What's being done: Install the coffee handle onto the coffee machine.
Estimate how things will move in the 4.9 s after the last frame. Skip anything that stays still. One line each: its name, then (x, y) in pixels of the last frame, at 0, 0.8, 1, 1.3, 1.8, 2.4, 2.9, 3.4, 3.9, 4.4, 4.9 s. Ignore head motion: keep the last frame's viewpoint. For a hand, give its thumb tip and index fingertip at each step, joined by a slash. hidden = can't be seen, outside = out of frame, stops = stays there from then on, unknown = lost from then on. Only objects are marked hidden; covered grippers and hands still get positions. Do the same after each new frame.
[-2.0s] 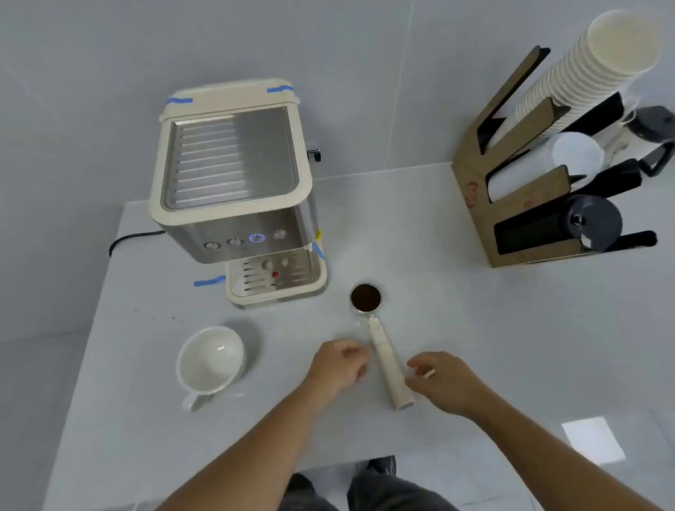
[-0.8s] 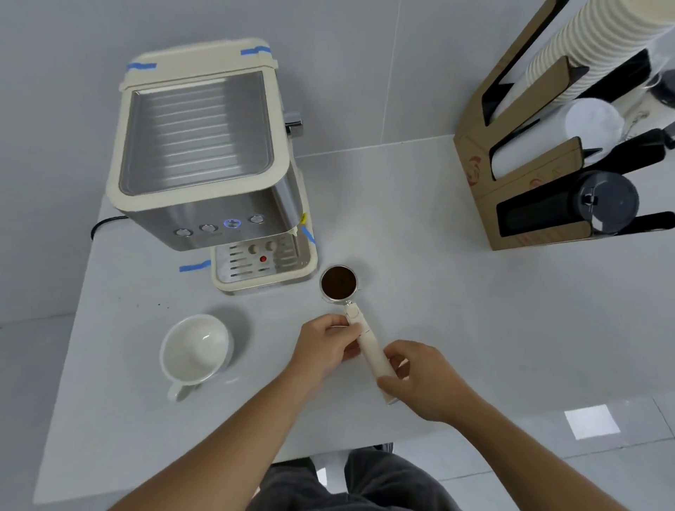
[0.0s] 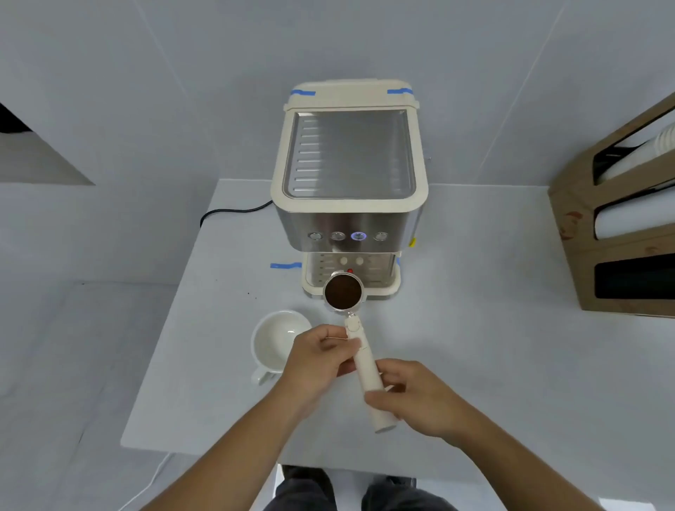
portafilter with cream handle: (363, 353) (345, 349) (344, 339) (344, 320) (346, 295) (343, 277) (328, 274) (302, 268) (291, 264) (289, 262) (304, 269)
left hand: (359, 343)/(356, 338) (325, 332)/(328, 336) (315, 296)/(315, 306) (315, 211)/(317, 194) (362, 172)/(365, 144) (363, 175)/(366, 138) stops
right hand: (365, 394)/(357, 374) (342, 387)/(338, 377) (337, 382)/(335, 367) (333, 357)/(332, 337) (334, 329)/(334, 309) (329, 306)/(328, 286) (306, 297)/(312, 275) (275, 277)/(291, 262) (265, 266)/(285, 256) (262, 261)/(283, 252) (275, 281)/(292, 259)

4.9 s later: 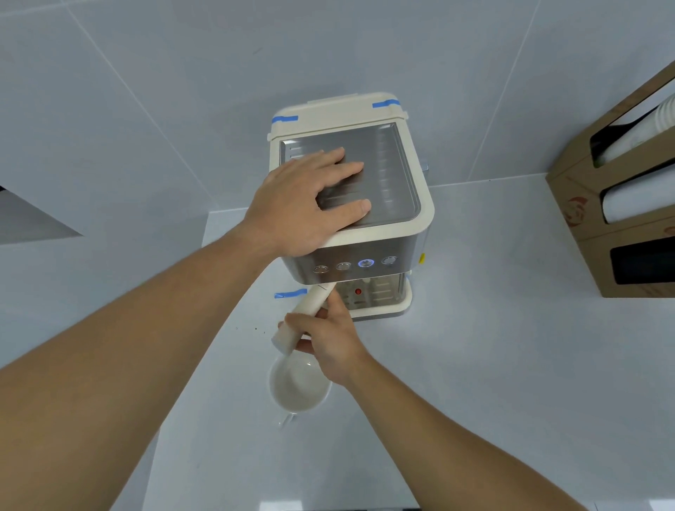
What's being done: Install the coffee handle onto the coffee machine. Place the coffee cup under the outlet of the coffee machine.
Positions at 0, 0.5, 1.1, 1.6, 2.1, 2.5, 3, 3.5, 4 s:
portafilter with cream handle: (313, 301) (333, 304) (355, 305) stops
left hand: (366, 199)/(361, 157) (369, 204)/(363, 159) (369, 208)/(366, 162) (370, 207)/(366, 160) (368, 205)/(363, 160) (355, 217)/(349, 208) (248, 316)/(262, 313) (247, 396)/(254, 393) (268, 392)/(279, 381)
right hand: (285, 320)/(299, 292) (300, 323)/(313, 304) (338, 339)/(335, 310) (339, 340)/(335, 306) (343, 332)/(340, 317) (374, 344)/(358, 333) (401, 349)/(390, 345) (369, 388)/(363, 389) (326, 389)/(323, 381)

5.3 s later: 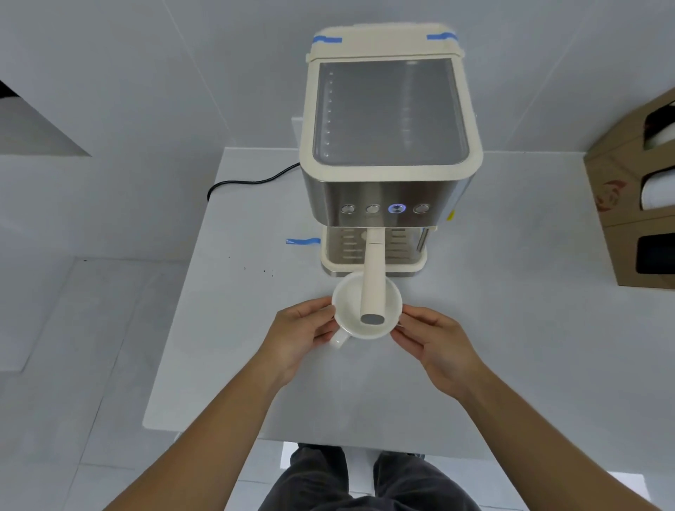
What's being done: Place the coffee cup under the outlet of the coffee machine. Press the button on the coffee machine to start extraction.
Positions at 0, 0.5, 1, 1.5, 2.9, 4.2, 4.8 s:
white ceramic coffee cup: (365, 306) (375, 266) (375, 249) (375, 246) (375, 239) stops
left hand: (336, 310)/(342, 300) (344, 270)/(353, 258) (345, 245)/(357, 237) (343, 237)/(353, 242) (339, 244)/(337, 248) (294, 199)/(309, 180) (347, 173)/(354, 131)
right hand: (399, 319)/(391, 309) (403, 284)/(400, 276) (397, 270)/(393, 259) (397, 267)/(395, 254) (398, 258)/(395, 249) (462, 204)/(448, 179) (406, 207)/(398, 152)

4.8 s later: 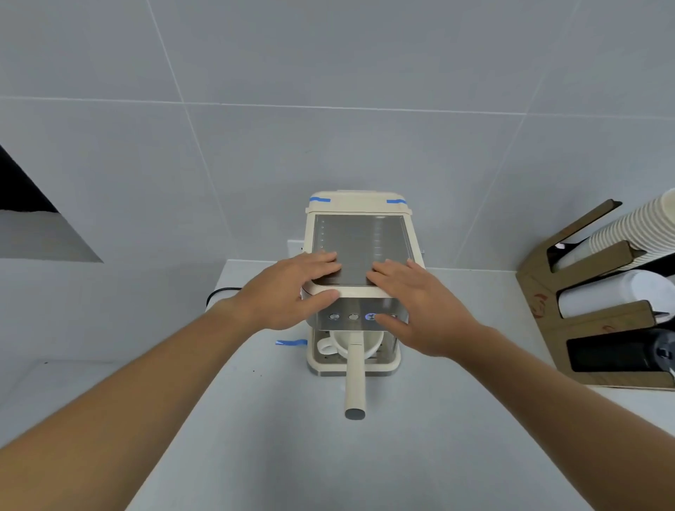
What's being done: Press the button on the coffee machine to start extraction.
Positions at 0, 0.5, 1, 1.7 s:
right hand: (377, 316)/(370, 276) (372, 317)/(372, 273) (378, 295)/(372, 273) (388, 290)/(383, 272)

